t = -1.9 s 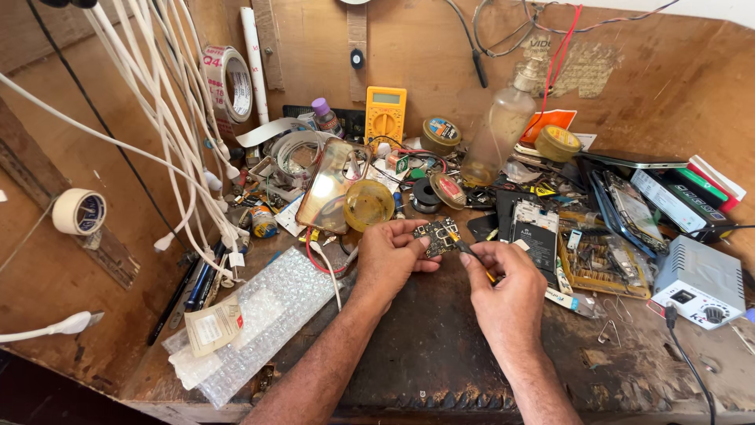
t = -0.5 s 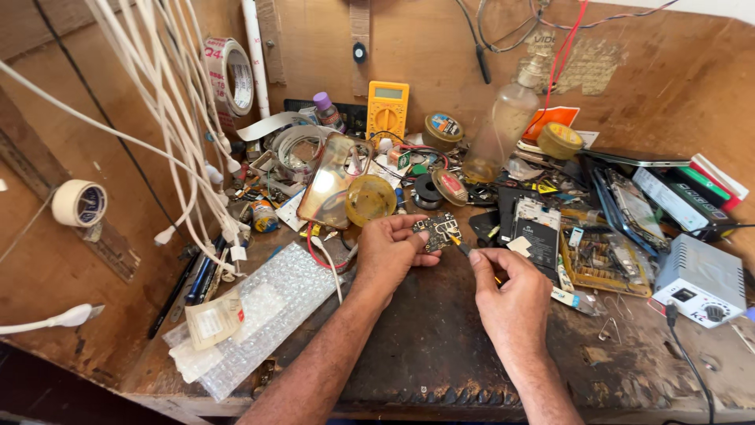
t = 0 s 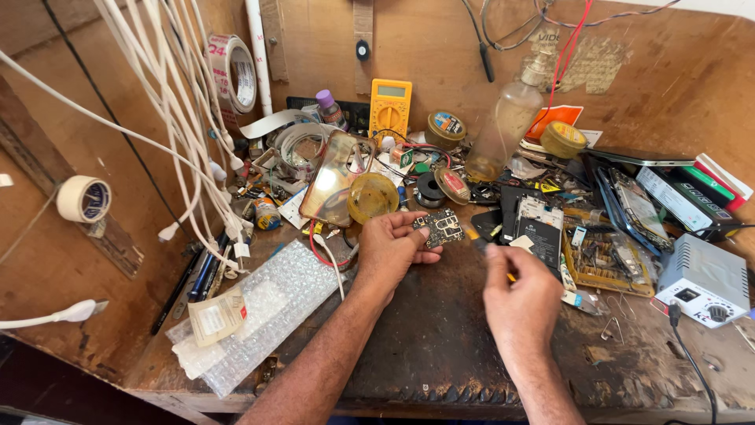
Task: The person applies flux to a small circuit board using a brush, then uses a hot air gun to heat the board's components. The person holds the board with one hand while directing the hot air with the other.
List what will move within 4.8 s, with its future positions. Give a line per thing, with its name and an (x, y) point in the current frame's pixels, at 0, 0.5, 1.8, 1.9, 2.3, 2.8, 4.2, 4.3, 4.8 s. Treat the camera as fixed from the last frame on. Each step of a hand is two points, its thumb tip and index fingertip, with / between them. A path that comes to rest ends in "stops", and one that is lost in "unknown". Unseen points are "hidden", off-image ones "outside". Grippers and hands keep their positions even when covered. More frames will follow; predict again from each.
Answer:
small black circuit board: (439, 228) (439, 231) (436, 229) (436, 229) (438, 228) (439, 250) stops
left hand: (426, 227)/(427, 215) (426, 229)/(429, 216) (425, 228)/(428, 216) (424, 227)/(428, 215) (425, 226)/(428, 213) (432, 234)/(421, 227) (410, 272)/(416, 237) (414, 273)/(416, 238) (421, 269)/(417, 250)
right hand: (492, 248)/(496, 251) (476, 242)/(484, 216) (457, 255)/(450, 241) (456, 258)/(452, 240) (467, 254)/(468, 246) (479, 260)/(485, 246) (481, 251)/(490, 249) (483, 253)/(490, 247) (474, 245)/(485, 246)

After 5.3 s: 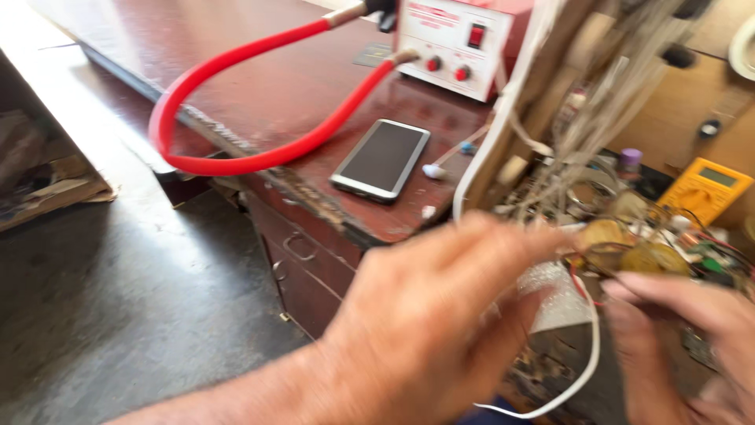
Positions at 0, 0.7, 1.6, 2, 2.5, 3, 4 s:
hot air gun with red hose: (377, 5) outside outside outside stops
left hand: (543, 302)/(568, 238) (404, 36)/(405, 8) (424, 28)/(425, 15) outside outside/(509, 24) outside (410, 23)/(406, 11)
right hand: (627, 307)/(644, 300) (454, 124)/(439, 107) (431, 70)/(458, 31) (447, 50)/(502, 12) (465, 51)/(495, 39) (482, 57)/(503, 33) (511, 45)/(540, 15)

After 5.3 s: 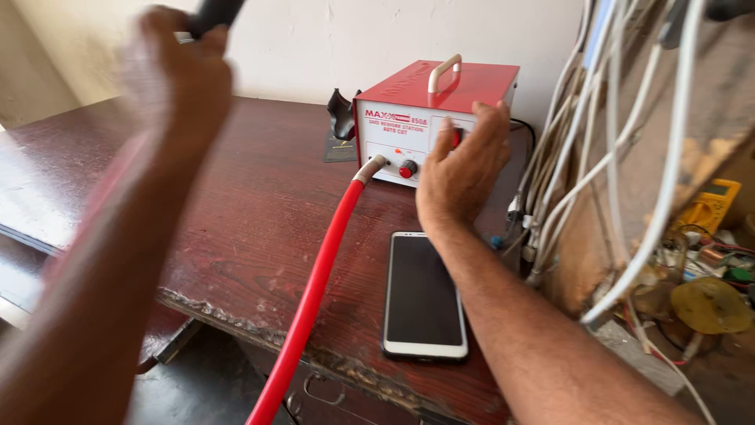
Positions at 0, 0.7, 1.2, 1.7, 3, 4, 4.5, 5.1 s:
hot air gun with red hose: (210, 17) outside (434, 344) outside outside outside outside outside
left hand: (216, 32)/(179, 25) (334, 328)/(320, 315) unknown
right hand: (446, 124)/(478, 104) (330, 367)/(361, 287) (511, 407)/(508, 374) outside/(663, 407) outside outside outside outside

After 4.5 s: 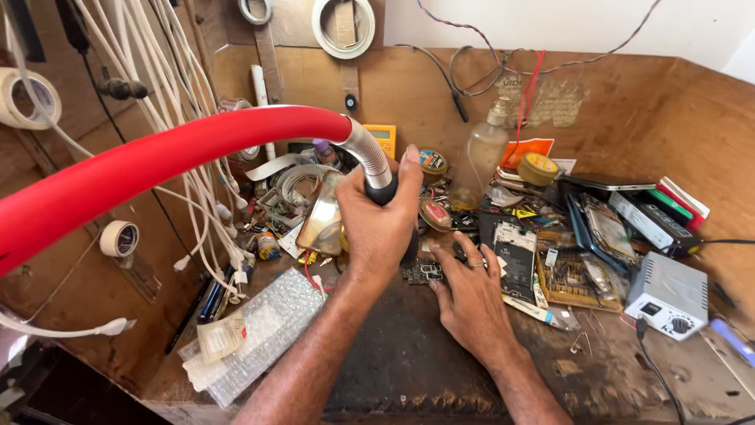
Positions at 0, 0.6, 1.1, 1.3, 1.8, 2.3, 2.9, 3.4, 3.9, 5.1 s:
hot air gun with red hose: (385, 198) (392, 196) (389, 188) (390, 184) (400, 179) (395, 179) (381, 181) (390, 173) (394, 171) (402, 171)
left hand: (414, 153)/(411, 190) (419, 157)/(412, 195) (418, 151)/(410, 189) (419, 149)/(412, 186) (428, 140)/(420, 179) (419, 146)/(413, 184) (406, 143)/(407, 180) (414, 140)/(412, 177) (421, 143)/(416, 175) (427, 143)/(424, 176)
right hand: (435, 286)/(435, 248) (450, 281)/(437, 248) (451, 272)/(446, 251) (449, 273)/(445, 250) (448, 277)/(446, 251) (447, 280)/(441, 245) (440, 282)/(436, 246) (437, 282)/(437, 244) (435, 277)/(438, 245) (462, 264)/(461, 247)

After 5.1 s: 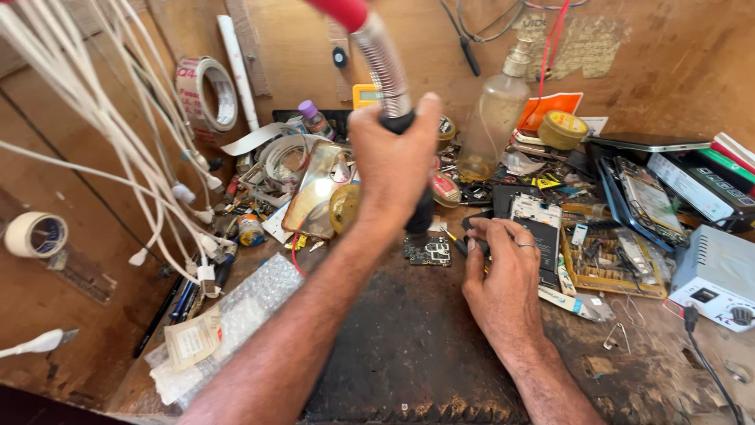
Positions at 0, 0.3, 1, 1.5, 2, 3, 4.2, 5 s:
hot air gun with red hose: (400, 132) (395, 131) (391, 133) (402, 129) (384, 129) (400, 126) (389, 131) (401, 136)
left hand: (432, 94)/(428, 138) (432, 94)/(428, 137) (426, 94)/(424, 136) (432, 85)/(427, 133) (414, 87)/(411, 132) (427, 90)/(428, 132) (422, 91)/(420, 133) (424, 101)/(423, 139)
right hand: (476, 248)/(474, 227) (478, 246)/(477, 226) (478, 245)/(479, 226) (474, 246)/(474, 228) (442, 264)/(440, 218) (488, 236)/(495, 220) (489, 235)/(503, 216) (485, 237)/(496, 219)

